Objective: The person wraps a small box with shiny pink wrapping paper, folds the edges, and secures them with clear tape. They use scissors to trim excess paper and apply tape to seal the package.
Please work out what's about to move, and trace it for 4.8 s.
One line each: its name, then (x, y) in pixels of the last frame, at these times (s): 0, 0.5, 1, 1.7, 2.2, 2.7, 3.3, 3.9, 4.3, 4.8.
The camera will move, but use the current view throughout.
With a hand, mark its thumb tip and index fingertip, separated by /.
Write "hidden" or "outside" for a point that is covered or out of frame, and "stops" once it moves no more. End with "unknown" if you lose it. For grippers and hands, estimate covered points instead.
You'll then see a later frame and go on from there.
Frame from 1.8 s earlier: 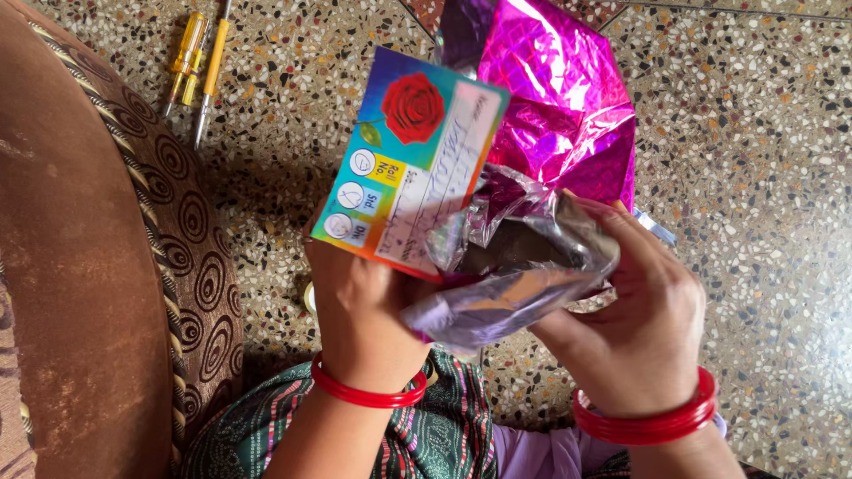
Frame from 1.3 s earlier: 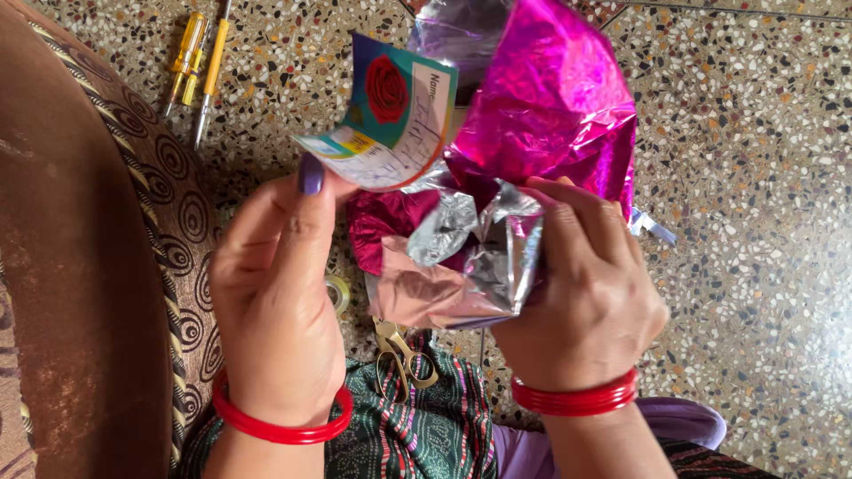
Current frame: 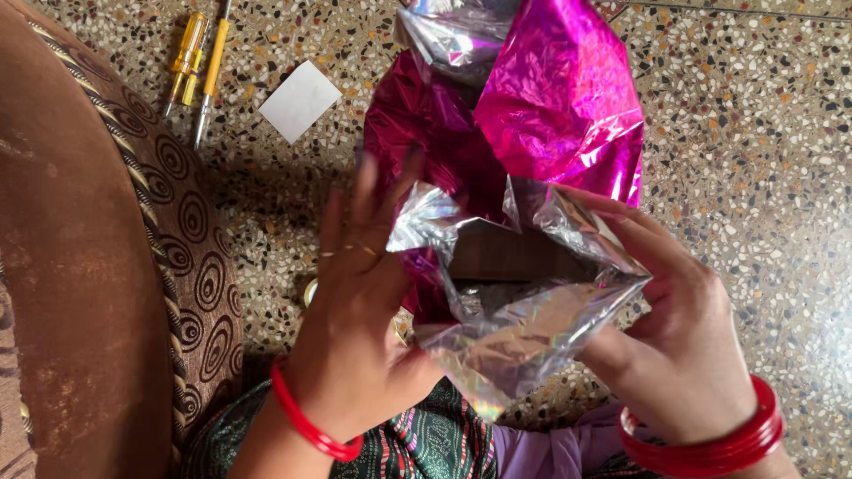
box in shiny pink wrapping paper: (506, 180) (504, 161) (504, 161) (503, 148) (491, 160) (478, 186) (499, 200) (507, 202) (505, 197) (513, 190)
left hand: (470, 320)/(430, 272) (418, 230)/(418, 202) (437, 176)/(416, 201) (451, 203)/(414, 152) (491, 253)/(491, 174) (494, 251)/(492, 180) (480, 240)/(373, 154) (436, 315)/(461, 216) (434, 262)/(472, 214) (455, 259)/(497, 213)
right hand: (550, 314)/(570, 194) (623, 215)/(614, 168) (567, 203)/(578, 182) (504, 206)/(496, 177) (548, 52)/outside (515, 136)/(513, 113) (522, 267)/(479, 236) (499, 304)/(478, 267) (513, 293)/(484, 257) (620, 280)/(643, 244)

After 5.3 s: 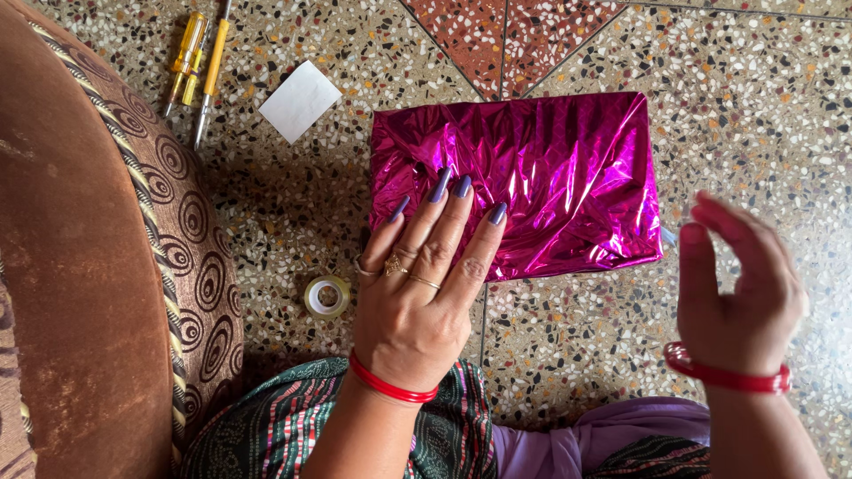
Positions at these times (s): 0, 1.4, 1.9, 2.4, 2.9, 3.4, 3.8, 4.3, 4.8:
box in shiny pink wrapping paper: (515, 188) (516, 186) (517, 186) (515, 187) (515, 189) (514, 190) (515, 176) (506, 160) (506, 176)
small strip of clear tape: hidden hidden hidden (719, 221) (515, 246) (513, 249) (513, 249) hidden hidden
left hand: (462, 259)/(499, 213) (464, 256)/(501, 211) (461, 258)/(501, 212) (461, 265)/(497, 216) (467, 266)/(498, 215) (456, 281)/(493, 220) (463, 290)/(456, 223) (463, 271)/(464, 243) (461, 211)/(363, 147)
right hand: (689, 225)/(700, 204) (580, 287)/(600, 274) (597, 269)/(603, 270) (742, 257)/(746, 241) (535, 297)/(520, 243) (533, 351)/(525, 259) (563, 243)/(697, 132) (539, 233)/(628, 106) (536, 213)/(580, 72)

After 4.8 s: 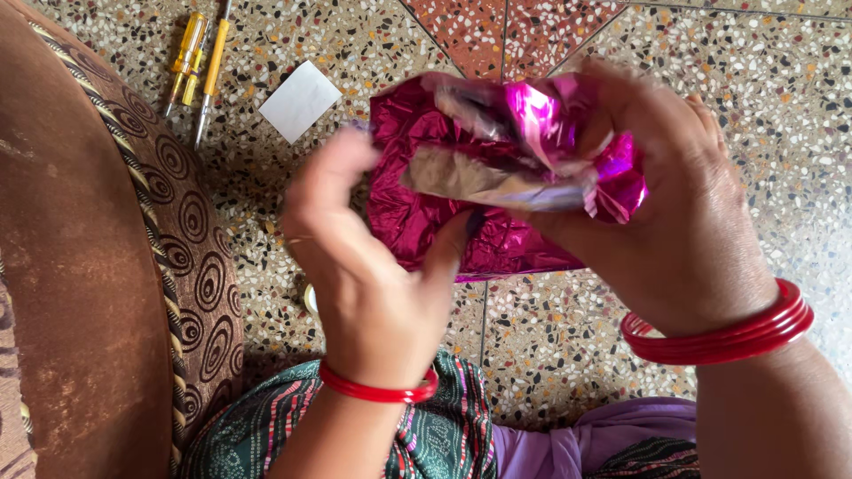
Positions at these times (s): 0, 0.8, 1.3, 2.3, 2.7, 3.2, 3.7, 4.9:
box in shiny pink wrapping paper: (506, 173) (514, 187) (510, 186) (511, 191) (510, 190) (515, 204) stops
yellowish roll of clear tape: (310, 301) (310, 301) (310, 301) (293, 220) (525, 164) (474, 138) (482, 159) (503, 194)
left hand: (461, 208)/(364, 143) (459, 249)/(448, 243) (336, 264)/(282, 252) (335, 268)/(307, 257) (500, 193)/(487, 166) (455, 192)/(458, 167) (462, 211)/(463, 183) (475, 238)/(492, 206)
right hand: (535, 210)/(579, 70) (480, 279)/(486, 187) (468, 234)/(463, 174) (472, 243)/(462, 181) (486, 266)/(479, 211) (562, 193)/(556, 170) (568, 174)/(556, 147) (505, 209)/(497, 139)

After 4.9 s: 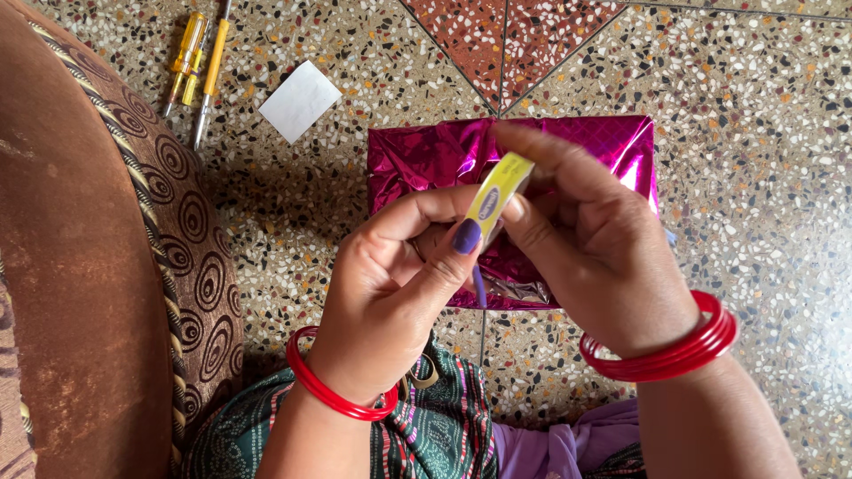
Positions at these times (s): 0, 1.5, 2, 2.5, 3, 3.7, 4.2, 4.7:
yellowish roll of clear tape: (498, 197) (506, 207) (452, 190) (469, 214) (486, 201) (506, 211) (512, 181) (496, 186)
left hand: (472, 240)/(489, 208) (487, 178)/(493, 229) (412, 161)/(433, 139) (443, 176)/(467, 162) (415, 180)/(466, 151) (435, 191)/(480, 176) (470, 211)/(464, 161) (473, 196)/(461, 163)
right hand: (502, 211)/(494, 140) (505, 202)/(499, 175) (486, 238)/(490, 141) (521, 215)/(511, 168) (542, 193)/(512, 150) (528, 217)/(508, 185) (526, 198)/(512, 161) (494, 253)/(481, 198)

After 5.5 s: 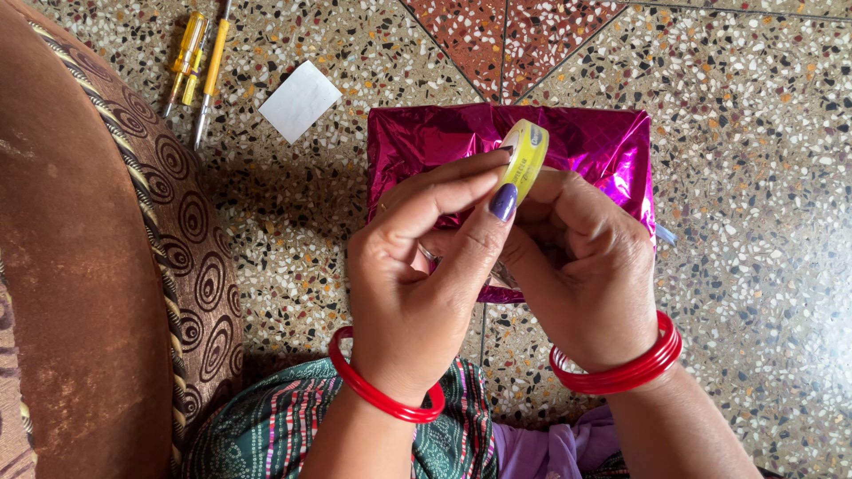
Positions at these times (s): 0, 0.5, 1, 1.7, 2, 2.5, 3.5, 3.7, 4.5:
yellowish roll of clear tape: (522, 160) (518, 160) (522, 163) (523, 161) (518, 165) (487, 145) (519, 182) (524, 174) (473, 166)
left hand: (498, 205)/(502, 172) (499, 202)/(501, 183) (497, 207)/(500, 182) (508, 201)/(506, 181) (519, 203)/(506, 176) (493, 197)/(486, 173) (547, 212)/(514, 176) (530, 205)/(524, 159) (476, 221)/(469, 135)
right hand: (497, 227)/(492, 186) (500, 221)/(499, 190) (496, 225)/(494, 190) (501, 225)/(497, 197) (492, 223)/(493, 185) (531, 207)/(550, 158) (590, 170)/(596, 172) (607, 179)/(618, 174) (591, 181)/(604, 182)

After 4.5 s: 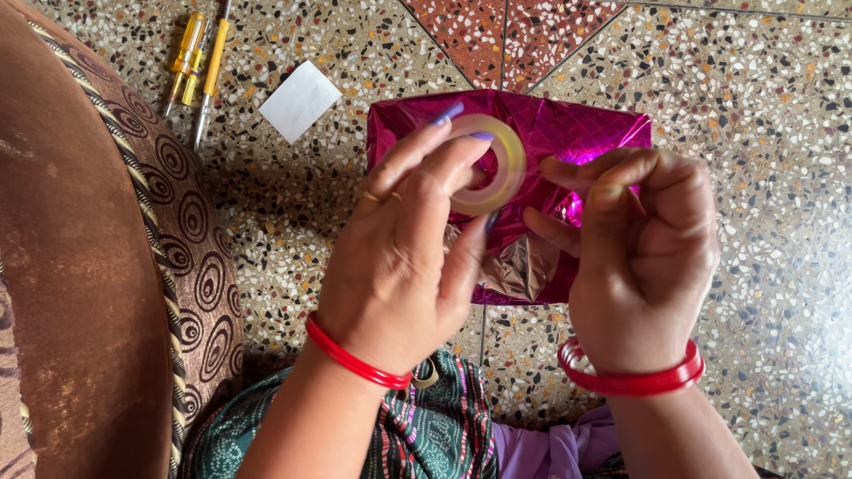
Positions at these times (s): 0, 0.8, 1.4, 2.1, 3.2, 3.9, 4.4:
box in shiny pink wrapping paper: (510, 196) (504, 187) (501, 188) (509, 195) (510, 154) (522, 188) (512, 189)
yellowish roll of clear tape: (477, 164) (473, 191) (455, 178) (396, 164) (303, 224) (330, 229) (330, 229)
left hand: (479, 219)/(472, 132) (466, 241)/(482, 189) (457, 230)/(451, 172) (443, 217)/(454, 180) (330, 221)/(297, 183) (488, 273)/(479, 224) (483, 287)/(471, 228)
right hand: (594, 179)/(608, 180) (537, 300)/(521, 273) (537, 278)/(552, 245) (532, 280)/(522, 236) (537, 243)/(627, 173) (622, 259)/(649, 192) (605, 233)/(566, 189)

